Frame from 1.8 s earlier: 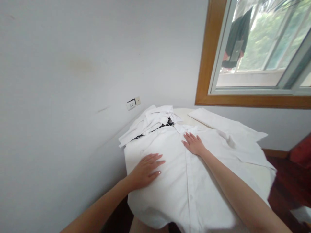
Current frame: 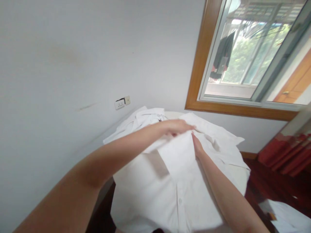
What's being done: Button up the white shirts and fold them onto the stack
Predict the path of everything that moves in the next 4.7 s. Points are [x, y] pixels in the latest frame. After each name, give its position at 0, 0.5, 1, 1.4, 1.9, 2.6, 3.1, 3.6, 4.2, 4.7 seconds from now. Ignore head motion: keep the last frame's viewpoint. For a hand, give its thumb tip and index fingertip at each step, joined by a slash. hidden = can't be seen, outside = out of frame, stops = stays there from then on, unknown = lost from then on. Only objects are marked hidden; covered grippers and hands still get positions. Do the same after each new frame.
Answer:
white long-sleeved button-up shirt: [177, 181] [177, 176] [176, 176] [179, 176] [178, 175] [180, 176] [179, 176] stops
left hand: [194, 127]/[190, 131] [169, 136]/[172, 134] [146, 132]/[143, 138] [153, 134]/[151, 138] [149, 129]/[146, 129] [148, 130]/[146, 131] [148, 130]/[147, 127] [150, 136]/[152, 135] [166, 152]/[165, 143] [158, 148]/[155, 140]
right hand: [191, 133]/[184, 133] [187, 138]/[184, 137] [187, 146]/[192, 151] [207, 151]/[208, 157] [216, 155]/[221, 161] [225, 178]/[228, 185] [226, 177]/[227, 173] [191, 185]/[187, 170] [192, 185]/[188, 169] [208, 194]/[207, 176]

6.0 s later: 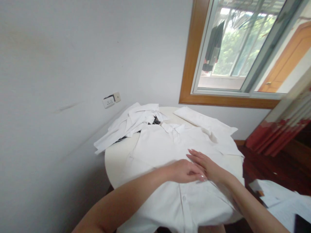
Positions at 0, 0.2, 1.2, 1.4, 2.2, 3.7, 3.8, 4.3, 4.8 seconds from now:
white long-sleeved button-up shirt: [179, 184] [179, 174] [178, 173] [176, 173] [175, 166] [174, 167] [174, 167] [175, 168] [176, 165]
left hand: [204, 178]/[206, 180] [173, 143]/[175, 142] [166, 136]/[166, 132] [166, 136]/[165, 132] [164, 136]/[162, 129] stops
right hand: [194, 166]/[186, 155] [193, 170]/[187, 157] [190, 168]/[185, 154] [182, 149]/[183, 139] [181, 131]/[184, 130] [183, 132]/[185, 127] [183, 132]/[184, 128] [183, 132]/[186, 128] [189, 134]/[190, 130]

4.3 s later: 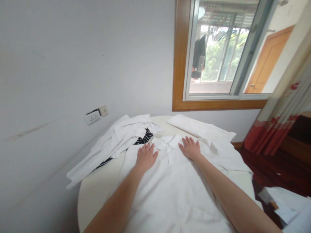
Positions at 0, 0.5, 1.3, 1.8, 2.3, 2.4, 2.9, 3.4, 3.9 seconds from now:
white long-sleeved button-up shirt: [174, 192] [175, 188] [178, 194] [177, 194] [177, 196] [177, 196] [177, 196] [177, 202] [171, 203]
left hand: [156, 152]/[153, 144] [156, 151]/[153, 144] [156, 151]/[153, 143] [157, 151]/[154, 143] [157, 151]/[154, 144] [157, 151]/[154, 144] [157, 151]/[154, 144] [159, 154]/[160, 143] outside
right hand: [180, 144]/[183, 138] [186, 146]/[187, 140] [209, 145]/[210, 140] [220, 143]/[225, 146] [240, 155]/[242, 161] [243, 159]/[241, 165] [249, 149]/[253, 150] [166, 175]/[164, 174] [202, 145]/[197, 140]

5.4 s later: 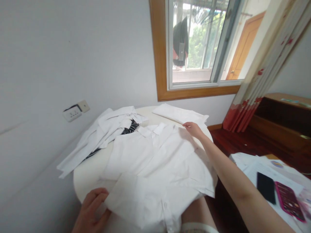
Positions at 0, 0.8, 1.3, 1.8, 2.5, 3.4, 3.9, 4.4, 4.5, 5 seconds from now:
white long-sleeved button-up shirt: [161, 172] [158, 173] [160, 172] [159, 176] [159, 174] [161, 171] [159, 170] [161, 172] [161, 172] [159, 164]
left hand: [111, 204]/[110, 198] [135, 191]/[137, 175] [118, 186]/[119, 184] outside [126, 200]/[123, 209] [117, 201]/[114, 210] [118, 200]/[114, 209] [113, 142]/[112, 143] [116, 141]/[112, 144] [117, 127]/[117, 128]
right hand: [187, 128]/[182, 126] [196, 149]/[186, 142] [196, 144]/[187, 137] [196, 144]/[188, 142] [177, 140]/[176, 134] [169, 132]/[170, 126] [178, 149]/[176, 140] [177, 125]/[175, 122] [175, 127]/[173, 124] [177, 114]/[176, 113]

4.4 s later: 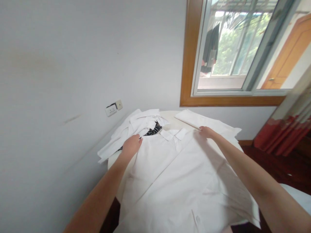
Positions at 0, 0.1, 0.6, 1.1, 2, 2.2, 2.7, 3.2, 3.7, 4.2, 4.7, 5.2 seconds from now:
white long-sleeved button-up shirt: [182, 180] [181, 180] [181, 171] [181, 159] [182, 169] [181, 168] [181, 166] [181, 168] [181, 168] [180, 172] stops
left hand: [141, 139]/[139, 140] [143, 139]/[139, 140] [146, 126]/[146, 127] [140, 127]/[141, 125] [142, 152]/[146, 153] [161, 142]/[164, 139] [165, 143]/[162, 136] [157, 142]/[153, 135] [155, 140]/[154, 136] [171, 154]/[170, 146] stops
right hand: [201, 133]/[200, 130] [199, 134]/[197, 131] [204, 121]/[203, 120] [210, 128]/[207, 125] [215, 145]/[206, 143] [194, 138]/[189, 136] [182, 137]/[184, 132] [192, 134]/[196, 130] [195, 134]/[194, 130] [175, 151]/[174, 143] [176, 150]/[178, 141] [198, 144]/[199, 138]

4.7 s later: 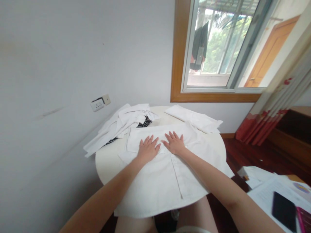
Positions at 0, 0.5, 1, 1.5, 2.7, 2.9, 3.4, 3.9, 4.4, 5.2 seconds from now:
white long-sleeved button-up shirt: [167, 161] [168, 161] [169, 159] [169, 160] [166, 148] [164, 143] [164, 146] [165, 145] [167, 149] [168, 157]
left hand: [159, 145]/[158, 138] [159, 145]/[158, 139] [150, 137]/[150, 133] [144, 137]/[143, 131] [132, 121]/[129, 120] [135, 121]/[133, 115] [156, 135]/[154, 130] [153, 137]/[151, 132] [145, 160]/[147, 149] [104, 199]/[114, 191]
right hand: [164, 141]/[166, 134] [185, 136]/[186, 131] [176, 133]/[175, 127] [177, 131]/[178, 127] [194, 116]/[195, 116] [188, 118]/[190, 115] [167, 131]/[169, 127] [177, 132]/[178, 128] [196, 155]/[191, 145] [233, 185]/[217, 175]

